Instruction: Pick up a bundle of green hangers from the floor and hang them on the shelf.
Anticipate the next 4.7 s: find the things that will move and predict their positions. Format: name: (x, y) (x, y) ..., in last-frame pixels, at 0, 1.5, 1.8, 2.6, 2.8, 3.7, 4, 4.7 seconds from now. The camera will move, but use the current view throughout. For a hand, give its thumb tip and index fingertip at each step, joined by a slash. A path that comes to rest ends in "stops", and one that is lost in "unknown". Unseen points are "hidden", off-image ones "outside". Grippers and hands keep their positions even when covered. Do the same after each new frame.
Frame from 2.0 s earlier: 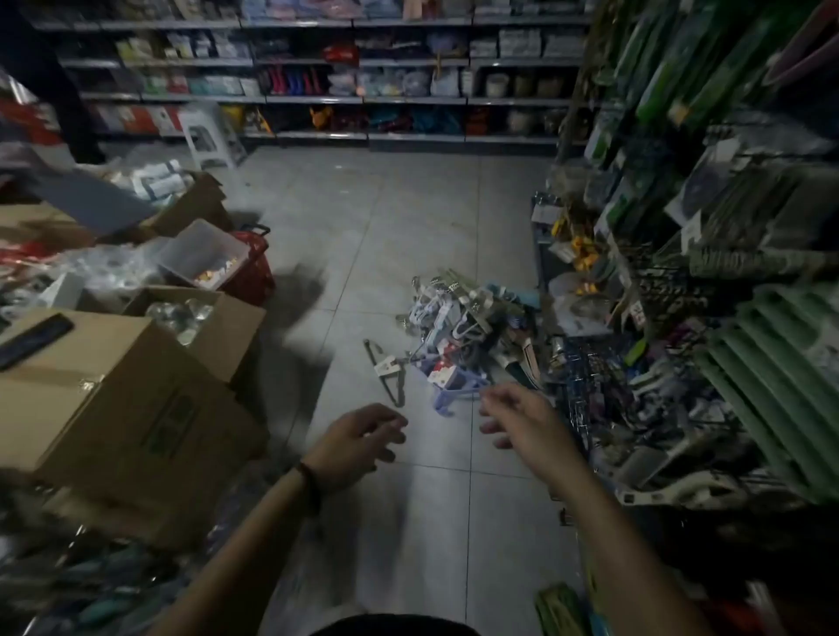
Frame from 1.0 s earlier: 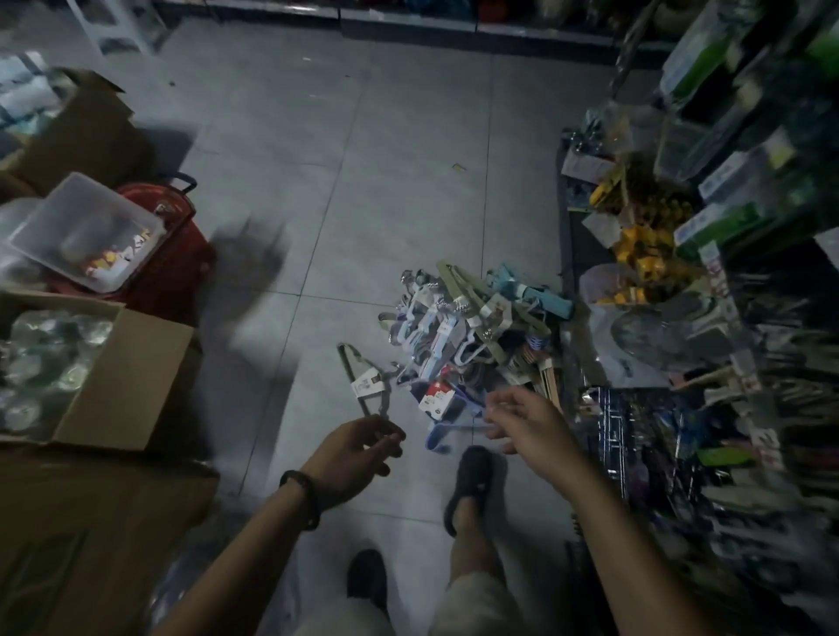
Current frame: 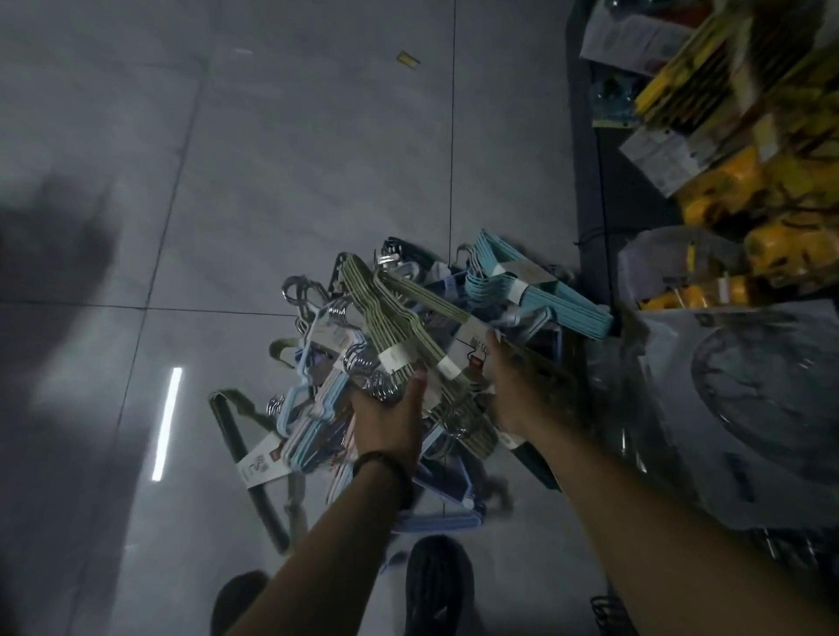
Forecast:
green hanger bundle: (465, 351) (413, 345) (420, 351) (406, 373) (372, 388) hidden hidden hidden
green hanger bundle: (393, 344) (387, 319) (395, 345) (374, 379) (325, 396) hidden hidden hidden
left hand: (422, 363)/(373, 381) (389, 374)/(400, 378) (450, 389)/(428, 382) (389, 415)/(366, 386) (273, 505)/(274, 357) unknown
right hand: (491, 397)/(496, 325) (417, 379)/(409, 349) (432, 416)/(416, 385) (439, 398)/(453, 314) (322, 548)/(312, 137) unknown

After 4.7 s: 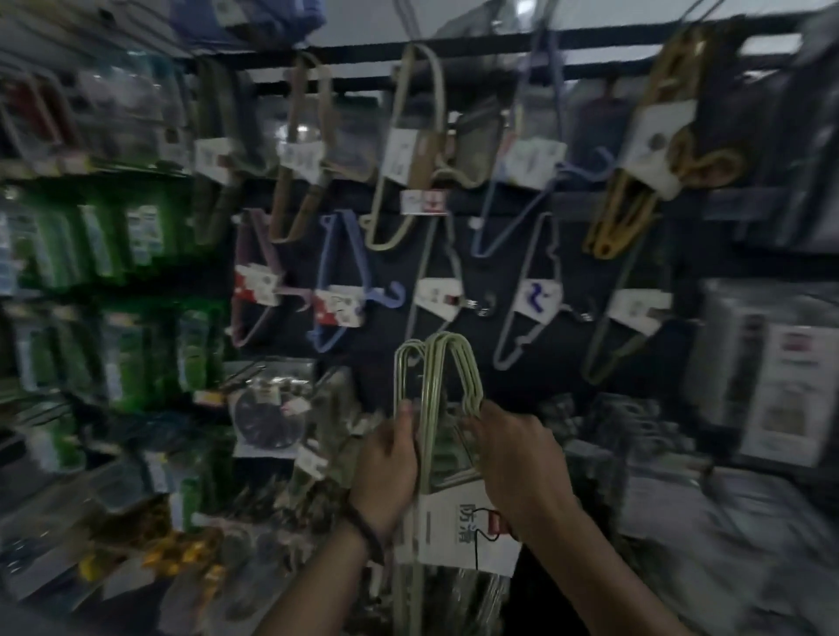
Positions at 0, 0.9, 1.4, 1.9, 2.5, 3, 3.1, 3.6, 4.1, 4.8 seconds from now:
green hanger bundle: (459, 498) (741, 362) (743, 302) (745, 287) (746, 289) (690, 286) (683, 285) (725, 229) stops
green hanger bundle: (417, 492) (556, 400) (578, 373) (583, 372) (592, 378) (556, 380) (553, 382) (563, 379) (641, 373) (670, 359)
left hand: (411, 396)/(434, 442) (621, 315)/(613, 314) (660, 299)/(675, 280) (671, 294)/(688, 275) (675, 298)/(687, 279) (630, 292)/(645, 291) (625, 292)/(639, 293) (619, 280)/(627, 282) (685, 289)/(677, 266) (701, 300)/(699, 258)
right hand: (476, 427)/(476, 431) (746, 341)/(738, 343) (732, 284)/(733, 280) (736, 255)/(741, 266) (734, 272)/(733, 274) (675, 264)/(677, 274) (678, 268)/(676, 273) (690, 263)/(676, 275) (702, 300)/(703, 290) (741, 288)/(746, 283)

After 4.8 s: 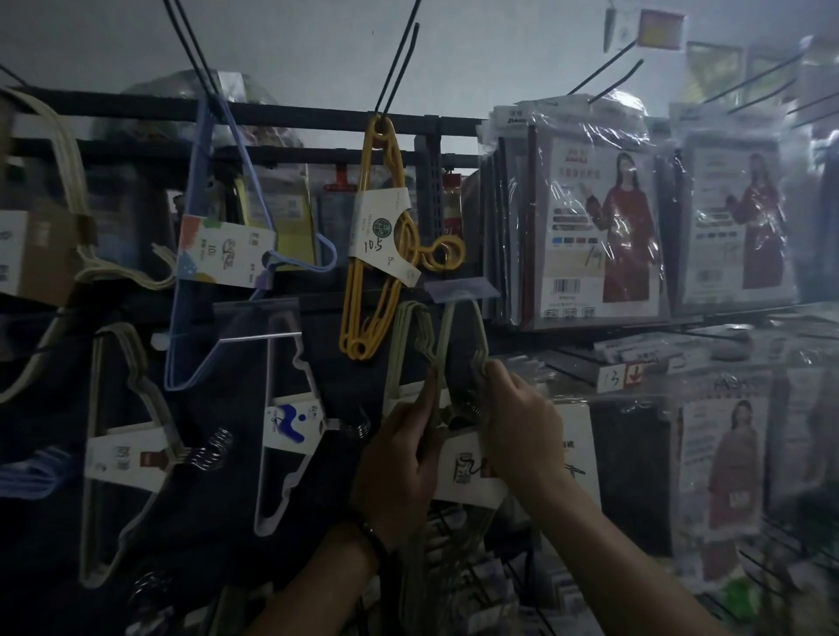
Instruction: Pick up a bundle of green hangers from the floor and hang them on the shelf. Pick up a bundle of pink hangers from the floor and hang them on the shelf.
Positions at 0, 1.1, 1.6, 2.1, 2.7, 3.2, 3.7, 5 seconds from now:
green hanger bundle: (461, 452) (413, 423) (400, 430) (400, 430) hidden hidden hidden hidden
left hand: (444, 423)/(430, 367) (429, 445)/(409, 381) (406, 456)/(394, 419) outside unknown
right hand: (485, 390)/(489, 384) (449, 368)/(445, 371) (449, 392)/(454, 365) outside unknown

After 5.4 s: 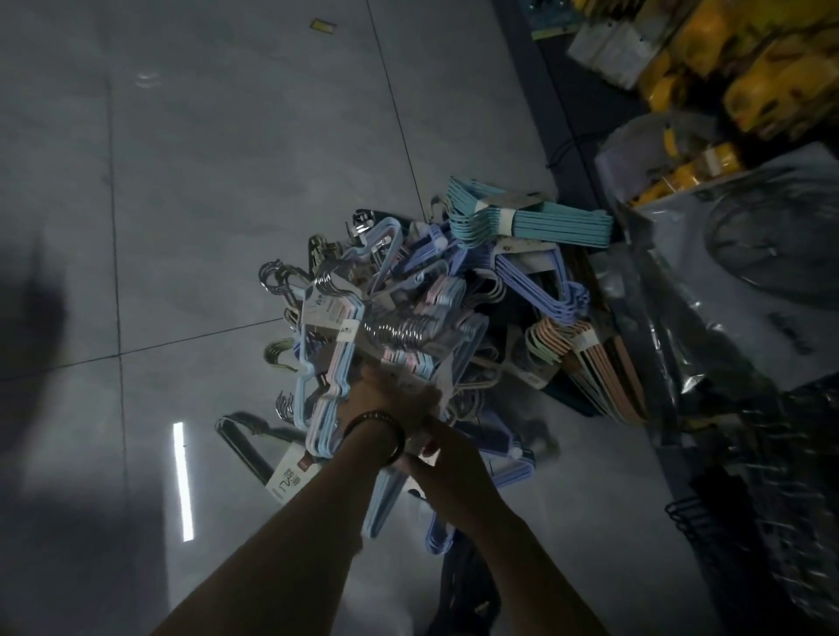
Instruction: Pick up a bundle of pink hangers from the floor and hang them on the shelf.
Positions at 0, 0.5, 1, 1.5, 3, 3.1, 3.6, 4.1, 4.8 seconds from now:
pink and pastel hanger bundle: (430, 367) (401, 414) hidden hidden hidden hidden hidden hidden hidden
pink and pastel hanger bundle: (400, 370) (371, 403) hidden hidden hidden hidden hidden hidden hidden
left hand: (447, 384)/(397, 380) (404, 415)/(360, 386) unknown
right hand: (403, 449)/(403, 439) (431, 444)/(458, 295) unknown

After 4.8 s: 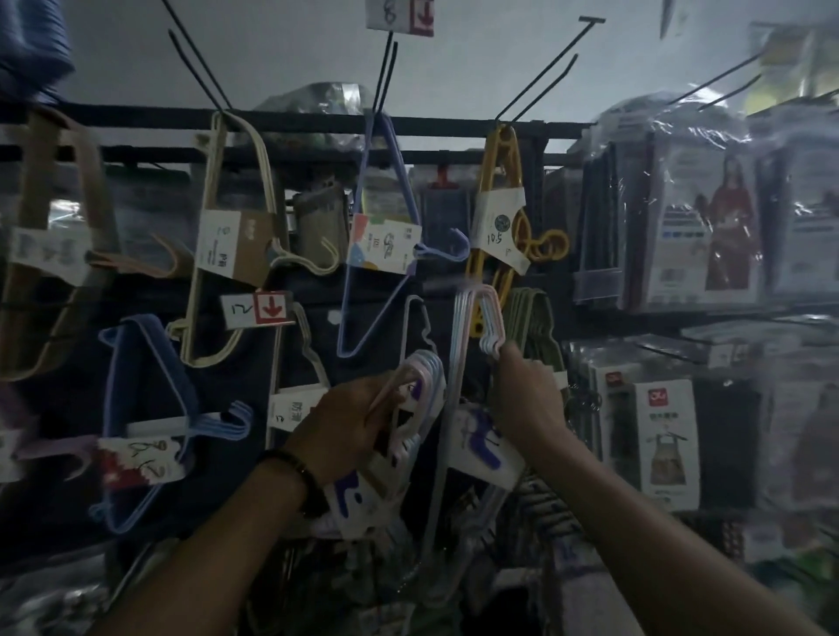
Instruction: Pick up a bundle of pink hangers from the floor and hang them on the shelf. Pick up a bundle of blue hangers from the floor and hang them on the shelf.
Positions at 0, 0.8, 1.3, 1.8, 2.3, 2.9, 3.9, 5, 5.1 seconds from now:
pink and pastel hanger bundle: (475, 433) (452, 400) (448, 391) (456, 318) (456, 318) hidden hidden hidden hidden
pink and pastel hanger bundle: (378, 472) (386, 460) (380, 482) (423, 457) (452, 433) (440, 417) (428, 399) hidden hidden
left hand: (400, 390)/(415, 378) (399, 385)/(411, 369) (384, 392)/(389, 377) (423, 363)/(425, 376) (448, 392)/(442, 347) (429, 431)/(426, 370) outside unknown
right hand: (504, 372)/(502, 365) (443, 354)/(449, 344) (444, 346)/(444, 337) (437, 395)/(440, 391) (478, 375)/(481, 370) (455, 363)/(452, 362) (321, 545)/(330, 545) unknown

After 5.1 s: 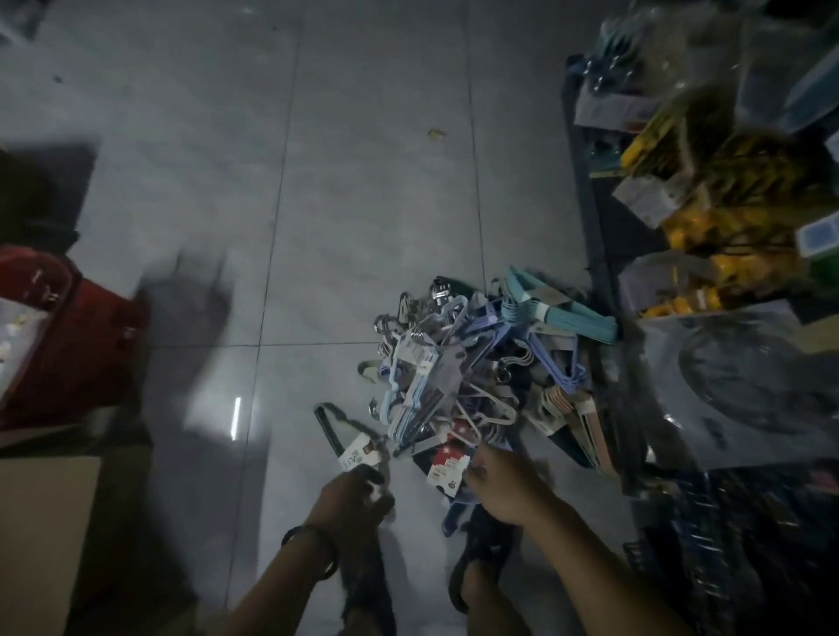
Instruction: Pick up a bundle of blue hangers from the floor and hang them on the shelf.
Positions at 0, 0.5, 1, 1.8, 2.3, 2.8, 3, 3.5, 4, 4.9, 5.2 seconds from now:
light blue and pink hanger bundle: (419, 374) (416, 367) (422, 360) (404, 354) (418, 372) (429, 298) (420, 196) hidden hidden hidden hidden
left hand: (390, 499)/(384, 481) (428, 407)/(387, 388) (433, 392)/(410, 383) (398, 397)/(383, 382) unknown
right hand: (462, 473)/(471, 466) (437, 408)/(449, 394) (437, 387)/(459, 365) (441, 378)/(455, 356) (464, 372)/(458, 292) (505, 311)/(530, 229) (531, 222)/(620, 120) unknown

